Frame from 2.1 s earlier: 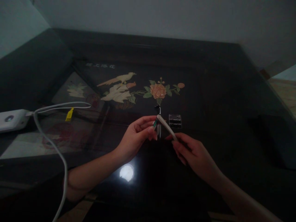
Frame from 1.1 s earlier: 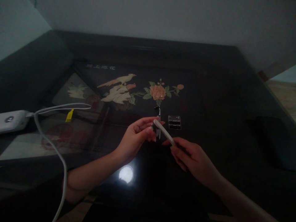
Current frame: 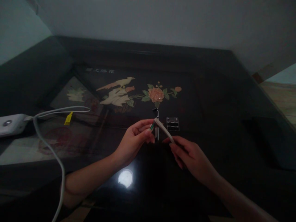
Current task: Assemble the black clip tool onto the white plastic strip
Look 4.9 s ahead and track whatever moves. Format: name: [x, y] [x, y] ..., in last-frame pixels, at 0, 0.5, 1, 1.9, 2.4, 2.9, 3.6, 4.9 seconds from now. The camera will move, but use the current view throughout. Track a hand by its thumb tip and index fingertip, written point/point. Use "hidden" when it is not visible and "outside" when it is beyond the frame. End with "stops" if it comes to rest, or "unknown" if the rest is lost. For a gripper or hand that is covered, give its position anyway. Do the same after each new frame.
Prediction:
white toothbrush: [168, 134] [165, 140] [165, 140] [168, 137] [165, 143] stops
right hand: [169, 144]/[162, 145] [167, 149]/[159, 150] [166, 150]/[158, 150] [168, 146]/[162, 149] [165, 153]/[159, 154] [165, 150]/[159, 151] [165, 152]/[159, 153] [164, 153]/[158, 153]

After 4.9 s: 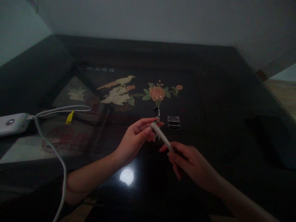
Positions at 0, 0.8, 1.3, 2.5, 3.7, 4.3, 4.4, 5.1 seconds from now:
white toothbrush: [166, 141] [166, 142] [166, 142] [168, 139] [169, 137] [170, 135] [169, 138] [168, 139]
right hand: [165, 152]/[159, 153] [165, 153]/[158, 153] [166, 153]/[159, 154] [167, 150]/[160, 148] [168, 147]/[161, 145] [169, 145]/[162, 144] [167, 148]/[160, 146] [167, 151]/[160, 149]

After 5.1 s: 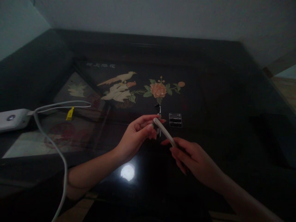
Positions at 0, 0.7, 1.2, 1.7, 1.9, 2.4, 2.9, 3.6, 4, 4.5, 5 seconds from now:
white toothbrush: [169, 136] [169, 137] [170, 133] [170, 134] [171, 132] [171, 132] [168, 139] [168, 139] [171, 133] [183, 129] [177, 134]
black and green razor cartridge: [154, 124] [154, 124] [155, 123] [155, 124] [155, 124] [155, 123] [157, 121] [157, 121] [155, 124] [166, 138] [169, 141]
left hand: [156, 124]/[160, 117] [157, 124]/[160, 118] [156, 125]/[159, 118] [157, 125]/[160, 118] [156, 125]/[159, 118] [156, 125]/[160, 119] [157, 124]/[160, 117] [156, 124]/[160, 117] [156, 125]/[160, 118] [169, 148]/[169, 129] [171, 153]/[172, 136]
right hand: [168, 147]/[161, 146] [168, 148]/[160, 146] [169, 143]/[163, 143] [169, 145]/[162, 144] [170, 143]/[163, 143] [170, 143]/[163, 142] [166, 150]/[158, 148] [167, 151]/[159, 148] [169, 142]/[162, 142] [172, 142]/[168, 142] [166, 146]/[165, 149]

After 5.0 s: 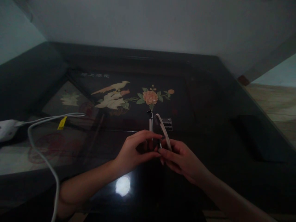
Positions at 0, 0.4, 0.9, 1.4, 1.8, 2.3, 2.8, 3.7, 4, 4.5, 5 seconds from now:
white toothbrush: [166, 136] [169, 134] [169, 135] [171, 136] [168, 142] [166, 144] [165, 156] [167, 162] [169, 136] [161, 132] [161, 134]
black and green razor cartridge: [160, 144] [157, 143] [158, 146] [159, 147] [159, 149] [160, 149] [159, 150] [159, 151] [150, 133] [146, 127] [145, 127]
left hand: [161, 154]/[162, 139] [157, 147]/[159, 141] [159, 150]/[156, 144] [160, 151]/[156, 146] [160, 153]/[157, 149] [162, 154]/[157, 143] [165, 162]/[166, 149] [159, 159]/[164, 146] [151, 139]/[153, 129] [150, 132]/[151, 121] [150, 133]/[149, 121]
right hand: [156, 148]/[156, 152] [158, 145]/[159, 150] [159, 147]/[159, 153] [159, 152]/[160, 145] [159, 152]/[159, 150] [160, 150]/[161, 150] [166, 151]/[160, 151] [167, 152]/[160, 147] [169, 143]/[160, 134] [165, 140]/[155, 133] [163, 142]/[154, 137]

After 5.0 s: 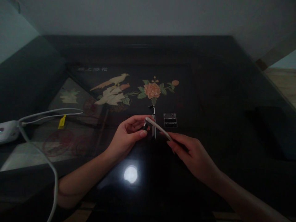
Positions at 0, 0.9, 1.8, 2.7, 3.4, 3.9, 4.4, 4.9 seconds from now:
white toothbrush: [164, 132] [160, 138] [160, 139] [165, 132] [164, 134] [164, 131] stops
left hand: [151, 133]/[150, 118] [147, 129]/[149, 117] [146, 130]/[150, 117] [148, 130]/[150, 119] [147, 130]/[151, 118] [147, 131]/[150, 119] [148, 131]/[150, 119] [147, 134]/[150, 120]
right hand: [167, 141]/[157, 135] [164, 149]/[157, 149] [163, 150]/[156, 148] [166, 143]/[159, 141] [164, 144]/[157, 143] [165, 143]/[159, 141] stops

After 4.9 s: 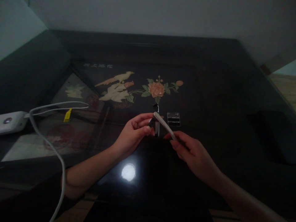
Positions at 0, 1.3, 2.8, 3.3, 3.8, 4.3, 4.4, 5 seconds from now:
white toothbrush: [169, 129] [169, 131] [165, 135] [169, 129] [168, 130] [166, 134] [168, 131] [166, 134]
right hand: [170, 140]/[163, 139] [169, 141]/[162, 141] [166, 146]/[159, 145] [170, 141]/[162, 140] [169, 141]/[161, 140] [167, 145]/[159, 143] [169, 142]/[162, 140] [166, 145]/[158, 143]

